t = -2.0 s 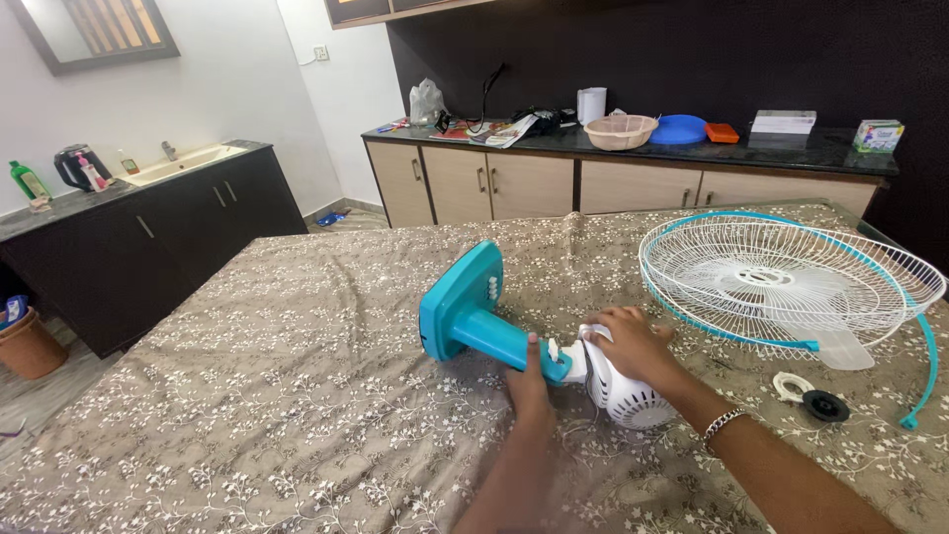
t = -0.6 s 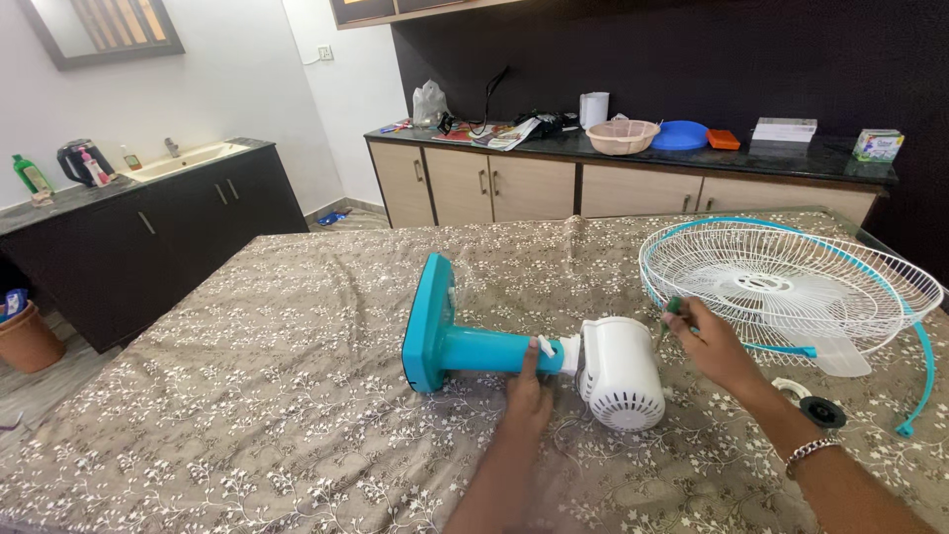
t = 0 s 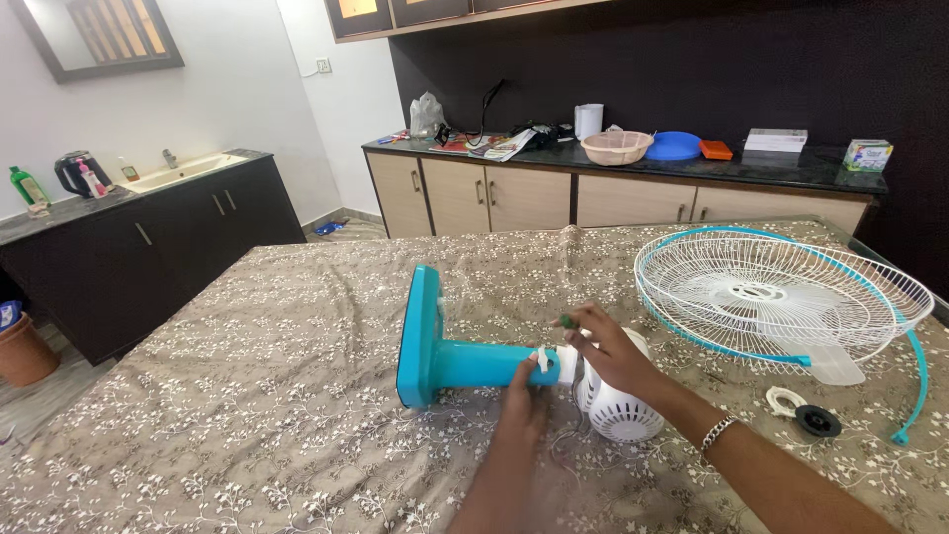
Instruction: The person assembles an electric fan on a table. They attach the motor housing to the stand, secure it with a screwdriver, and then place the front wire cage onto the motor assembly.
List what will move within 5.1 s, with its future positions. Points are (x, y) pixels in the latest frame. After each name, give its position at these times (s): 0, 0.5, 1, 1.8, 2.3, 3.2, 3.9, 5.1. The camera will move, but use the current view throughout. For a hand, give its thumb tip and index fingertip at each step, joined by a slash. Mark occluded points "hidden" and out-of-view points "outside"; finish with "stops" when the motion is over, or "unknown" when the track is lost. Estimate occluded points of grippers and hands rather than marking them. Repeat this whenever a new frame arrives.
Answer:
green-handled screwdriver: (566, 325) (576, 329) (571, 337) (574, 332) (581, 320) (573, 327) (567, 352) hidden
left hand: (533, 358)/(532, 349) (539, 356)/(535, 347) (536, 357)/(536, 346) (521, 353)/(518, 348) (523, 353)/(518, 350) (533, 358)/(528, 355) (513, 354)/(531, 351) (526, 352)/(532, 352)
right hand: (566, 334)/(559, 326) (572, 339)/(571, 328) (567, 350)/(565, 339) (570, 339)/(571, 327) (576, 323)/(571, 316) (568, 336)/(558, 316) (574, 359)/(560, 344) (564, 378)/(549, 357)

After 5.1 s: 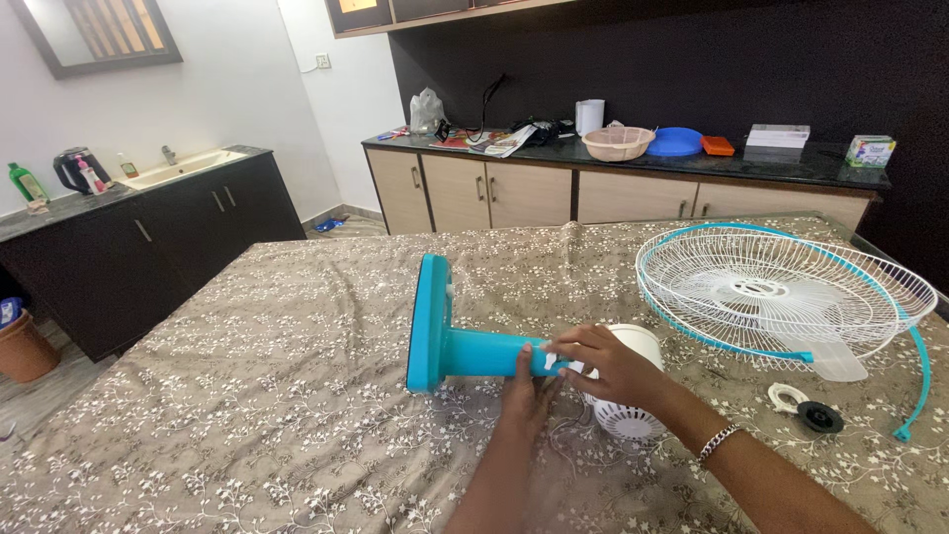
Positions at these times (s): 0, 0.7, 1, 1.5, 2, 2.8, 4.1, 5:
right hand: (565, 373)/(550, 352) (557, 368)/(539, 343) (565, 365)/(544, 333) (567, 371)/(548, 348) (571, 368)/(552, 348) (571, 368)/(551, 341) (566, 362)/(557, 344) (571, 360)/(563, 342)

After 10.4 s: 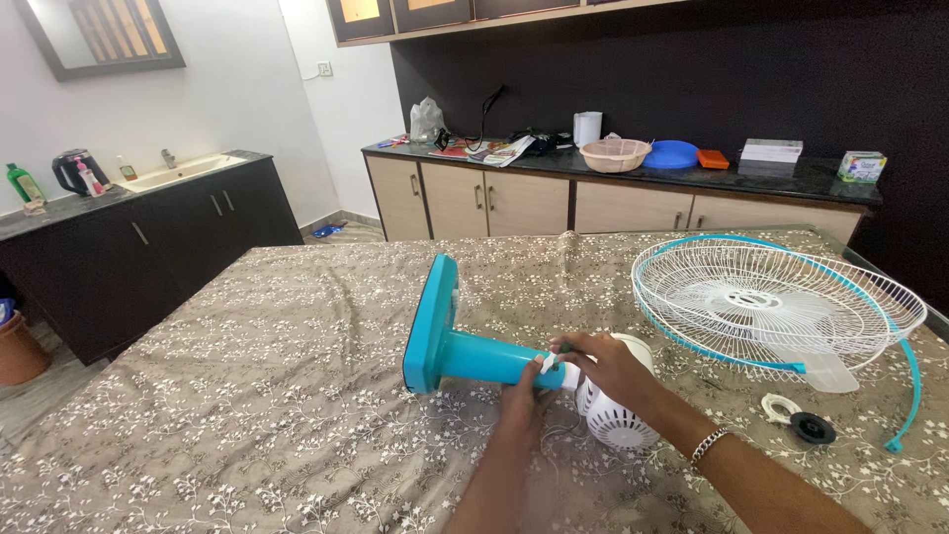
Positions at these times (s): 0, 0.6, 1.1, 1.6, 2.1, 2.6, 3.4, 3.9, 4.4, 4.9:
green-handled screwdriver: (565, 350) (563, 349) (560, 350) (561, 347) (561, 347) (562, 346) (558, 346) (563, 343) (570, 338) (576, 333)
right hand: (562, 360)/(556, 342) (559, 364)/(555, 339) (560, 360)/(549, 334) (558, 359)/(557, 336) (561, 358)/(545, 320) (561, 357)/(560, 340) (561, 356)/(546, 324) (561, 354)/(558, 334) (564, 349)/(568, 328) (570, 343)/(574, 311)

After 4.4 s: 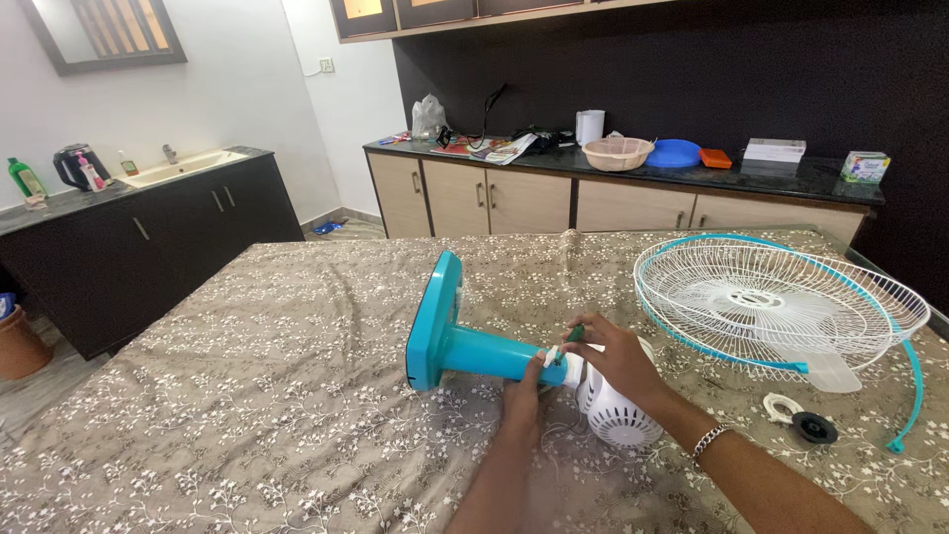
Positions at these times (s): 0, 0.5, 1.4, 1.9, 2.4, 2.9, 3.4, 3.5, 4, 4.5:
teal fan stand with white motor housing: (509, 359) (507, 359) (507, 363) (508, 364) (507, 355) (507, 355) (511, 357) (511, 359) (498, 346) (486, 346)
green-handled screwdriver: (574, 337) (579, 331) (671, 379) (675, 392) (680, 408) stops
left hand: (537, 356)/(539, 358) (535, 353)/(531, 353) (534, 357)/(548, 361) (533, 357)/(550, 362) (528, 358)/(540, 354) (530, 359)/(546, 354) (542, 361)/(560, 358) (541, 361)/(556, 358) (519, 356)/(518, 341) (495, 346)/(511, 338)
right hand: (568, 348)/(571, 327) (574, 341)/(578, 310) (666, 389)/(666, 373) (650, 356)/(648, 349) (648, 338)/(632, 342) (645, 331)/(636, 335) (652, 323)/(637, 328) (647, 327)/(636, 324) (618, 347)/(614, 339) (599, 374)/(593, 368)

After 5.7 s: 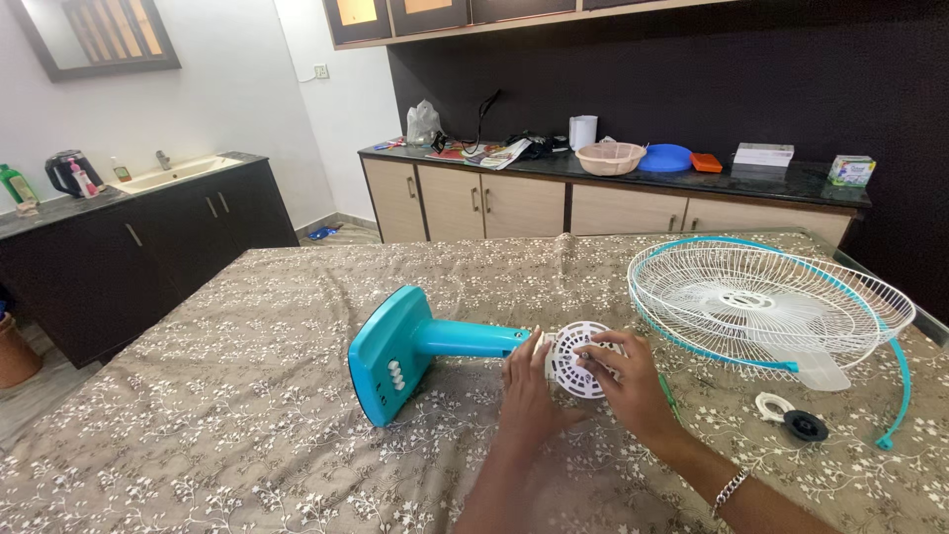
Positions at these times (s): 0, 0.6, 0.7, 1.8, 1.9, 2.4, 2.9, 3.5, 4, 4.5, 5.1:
green-handled screwdriver: (669, 395) (669, 395) (669, 395) (665, 392) (654, 381) (620, 338) (602, 335) (639, 313) (622, 350) (617, 361) (617, 357)
left hand: (594, 421)/(545, 341) (600, 410)/(551, 341) (604, 408)/(551, 341) (593, 402)/(547, 340) (594, 402)/(546, 340) (593, 402)/(544, 342) (592, 403)/(545, 344) (592, 409)/(545, 344) (596, 399)/(545, 342) stops
right hand: (583, 369)/(579, 353) (590, 395)/(629, 346) (594, 402)/(634, 346) (658, 406)/(665, 402) (656, 394)/(656, 391) (600, 348)/(604, 345) (586, 347)/(594, 335) (648, 306)/(627, 313) (615, 361)/(611, 348) (603, 368)/(607, 349) (607, 365)/(610, 346)

